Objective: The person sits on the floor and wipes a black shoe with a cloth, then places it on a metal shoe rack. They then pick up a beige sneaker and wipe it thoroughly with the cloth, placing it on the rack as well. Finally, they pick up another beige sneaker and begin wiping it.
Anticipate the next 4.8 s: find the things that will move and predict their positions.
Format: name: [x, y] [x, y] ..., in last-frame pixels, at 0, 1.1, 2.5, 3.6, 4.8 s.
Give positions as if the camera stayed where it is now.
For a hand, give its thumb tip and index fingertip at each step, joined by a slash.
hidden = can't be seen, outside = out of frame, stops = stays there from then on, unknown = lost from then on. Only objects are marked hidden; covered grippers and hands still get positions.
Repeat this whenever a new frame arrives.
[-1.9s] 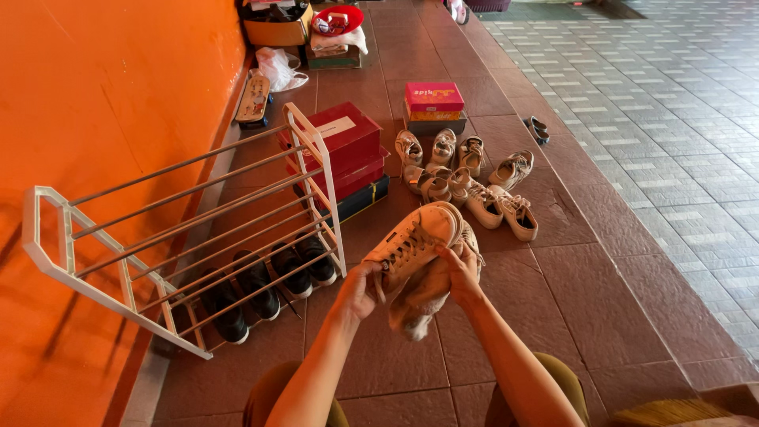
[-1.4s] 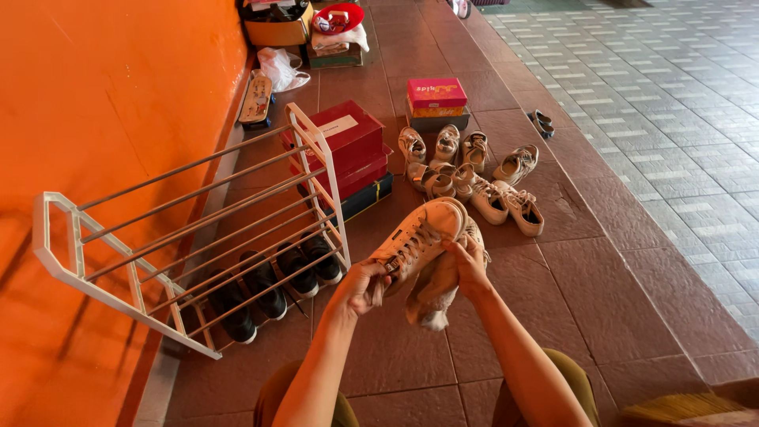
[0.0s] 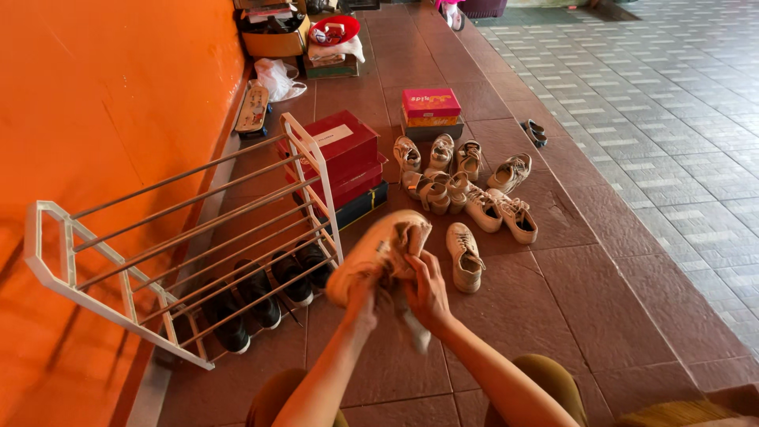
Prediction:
beige lace-up sneaker: [374, 253] [375, 258] [402, 276] [382, 271] [391, 278]
beige cleaning cloth: [407, 270] [424, 277] [383, 267] [416, 243] [423, 258]
left hand: [376, 264]/[381, 266] [385, 269]/[387, 264] [404, 296]/[409, 290] [398, 305]/[403, 290] [409, 307]/[413, 295]
right hand: [408, 280]/[408, 256] [424, 274]/[420, 255] [409, 296]/[391, 284] [429, 273]/[415, 254] [426, 276]/[418, 252]

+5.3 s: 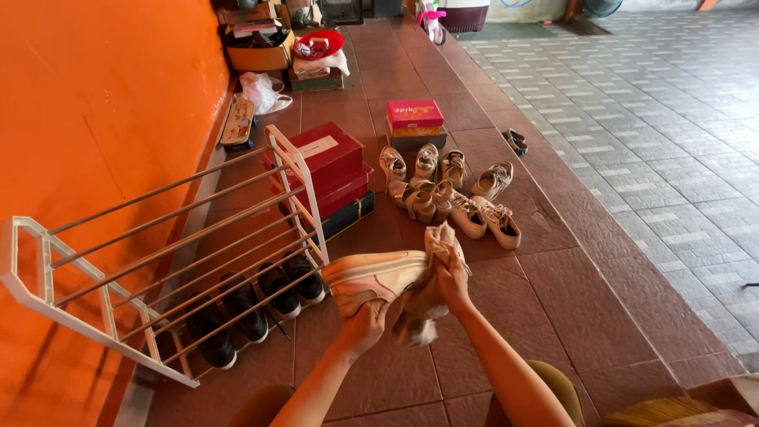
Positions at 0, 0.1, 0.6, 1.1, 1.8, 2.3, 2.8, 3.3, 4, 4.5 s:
beige lace-up sneaker: [375, 276] [375, 277] [374, 275] [380, 260] [396, 260] [374, 260] [399, 276] [409, 282] [385, 268] [393, 282]
beige cleaning cloth: [429, 291] [427, 290] [438, 255] [422, 289] [422, 316] [403, 283] [441, 252] [455, 244] [405, 257] [401, 264]
left hand: [389, 303]/[391, 305] [389, 304]/[389, 308] [393, 301]/[396, 305] [369, 281]/[375, 280] [374, 278]/[386, 274] [368, 279]/[376, 273] [392, 288]/[397, 286] [402, 296]/[408, 292] [388, 292]/[389, 270] [405, 306]/[408, 293]
right hand: [438, 257]/[441, 242] [440, 255]/[444, 243] [431, 259]/[438, 243] [437, 251]/[437, 244] [416, 266]/[421, 250] [394, 300]/[395, 269] [427, 265]/[439, 247] [448, 255]/[452, 234] [407, 300]/[402, 262] [405, 284]/[396, 264]

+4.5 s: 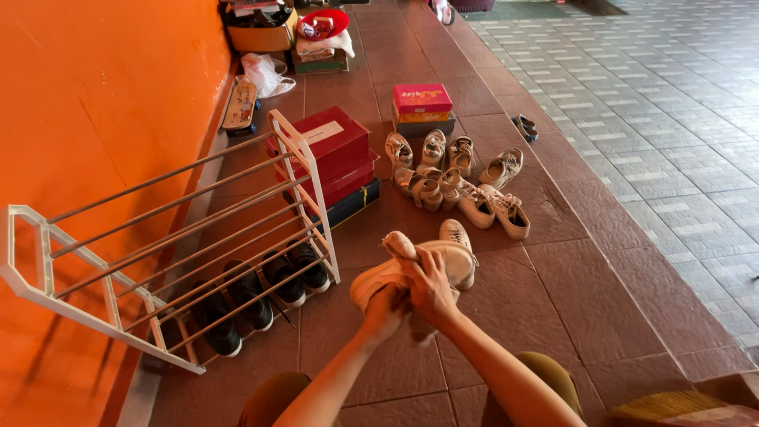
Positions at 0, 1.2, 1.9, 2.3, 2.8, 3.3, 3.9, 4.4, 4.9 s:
beige lace-up sneaker: [397, 273] [385, 247] [385, 239] [387, 236] [398, 235] [400, 246] [379, 281] [383, 273] [389, 278]
beige cleaning cloth: [406, 255] [392, 277] [403, 307] [407, 318] [410, 321] [448, 303] [418, 276] [431, 280] [428, 284]
left hand: [409, 296]/[412, 284] [384, 285]/[388, 271] [373, 275]/[376, 258] [367, 269]/[374, 258] [381, 269]/[392, 263] [373, 259]/[352, 250] [357, 249]/[348, 247] [362, 248]/[331, 245] [380, 258]/[352, 250]
right hand: [410, 275]/[401, 255] [401, 294]/[389, 269] [401, 299]/[395, 276] [384, 285]/[409, 252] [390, 286]/[423, 240] [418, 275]/[427, 240] [417, 307]/[405, 266] [434, 272]/[434, 238] [429, 288]/[419, 263]

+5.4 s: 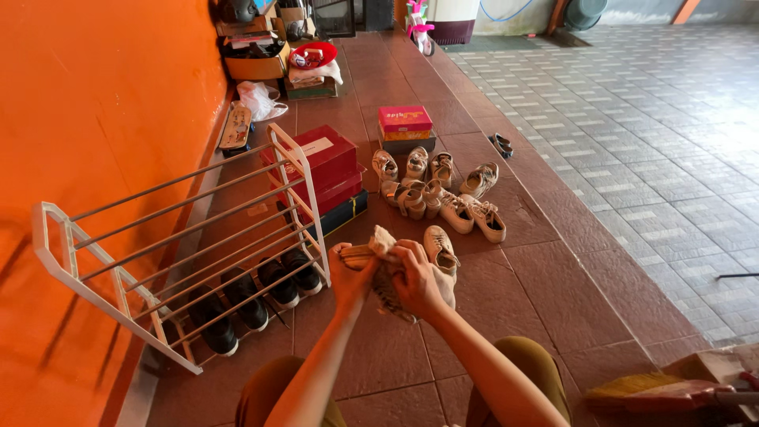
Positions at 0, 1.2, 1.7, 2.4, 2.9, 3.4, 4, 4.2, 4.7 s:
beige lace-up sneaker: [377, 275] [371, 266] [372, 264] [367, 263] [361, 260] stops
beige cleaning cloth: [387, 251] [397, 259] [403, 257] [391, 263] [378, 266] [375, 271] stops
left hand: [376, 254]/[350, 245] [354, 249]/[337, 243] [358, 251]/[342, 244] [355, 249]/[339, 243] [344, 244]/[331, 240] [332, 241]/[322, 240] [325, 242]/[317, 240] [326, 242]/[319, 241] [333, 244]/[323, 242]
right hand: [400, 274]/[393, 250] [406, 268]/[401, 248] [410, 264]/[404, 248] [397, 274]/[388, 258] [396, 277]/[381, 266] [393, 279]/[382, 269] [374, 288]/[372, 280] [375, 293]/[366, 288] [395, 277]/[382, 266]

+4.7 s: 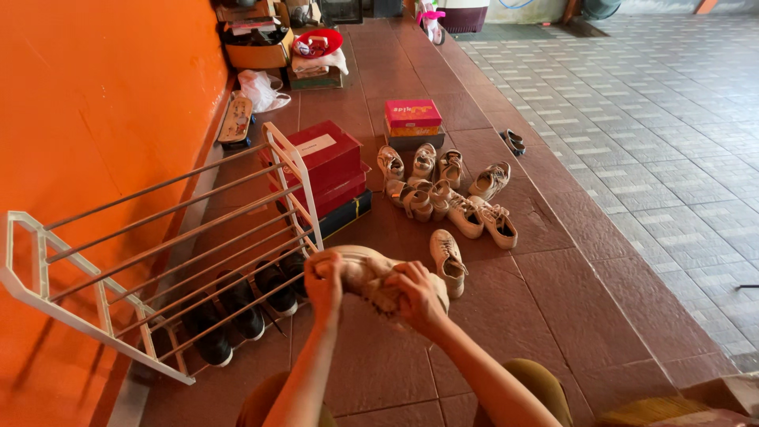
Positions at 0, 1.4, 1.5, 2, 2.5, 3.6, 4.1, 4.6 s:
beige lace-up sneaker: [368, 270] [361, 267] [361, 266] [375, 277] stops
beige cleaning cloth: [384, 289] [389, 284] [403, 276] [384, 262] [393, 267] [396, 264] [402, 260] [412, 266]
left hand: [337, 255]/[327, 252] [329, 252]/[318, 251] [326, 251]/[313, 250] [375, 267]/[357, 258] [375, 264]/[358, 259] [379, 272]/[367, 262] [375, 269]/[365, 262] [352, 266]/[345, 256]
right hand: [404, 293]/[391, 282] [409, 295]/[397, 277] [414, 287]/[404, 268] [397, 288]/[390, 265] [400, 289]/[391, 269] [407, 289]/[395, 268] [411, 284]/[407, 261] [417, 271]/[418, 247]

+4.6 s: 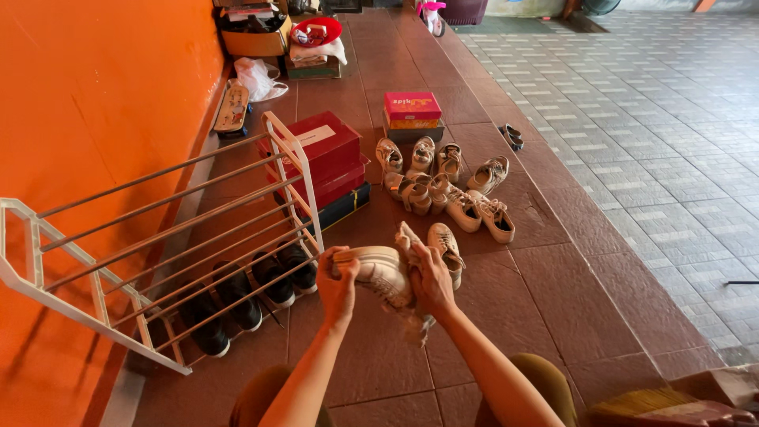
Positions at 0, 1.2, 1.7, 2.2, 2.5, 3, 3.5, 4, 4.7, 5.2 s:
beige lace-up sneaker: [379, 273] [366, 272] [374, 270] [394, 260] [393, 253] [411, 252] [376, 261] [365, 261] [376, 262] [369, 264]
beige cleaning cloth: [412, 261] [396, 255] [433, 250] [401, 332] [402, 318] [424, 309] [399, 248] [409, 254] [409, 244] [404, 248]
left hand: [353, 260]/[345, 250] [348, 251]/[316, 264] [334, 256]/[330, 260] [345, 258]/[378, 253] [342, 258]/[380, 251] [397, 276]/[366, 251] [381, 271]/[368, 255] [346, 266]/[349, 258] [360, 265]/[367, 256] [354, 267]/[360, 257]
right hand: [417, 266]/[418, 242] [404, 279]/[394, 260] [434, 256]/[441, 234] [428, 260]/[431, 242] [412, 273]/[432, 238] [419, 265]/[436, 234] [397, 282]/[392, 248] [414, 279]/[411, 247] [415, 262]/[416, 240] [409, 266]/[404, 245]

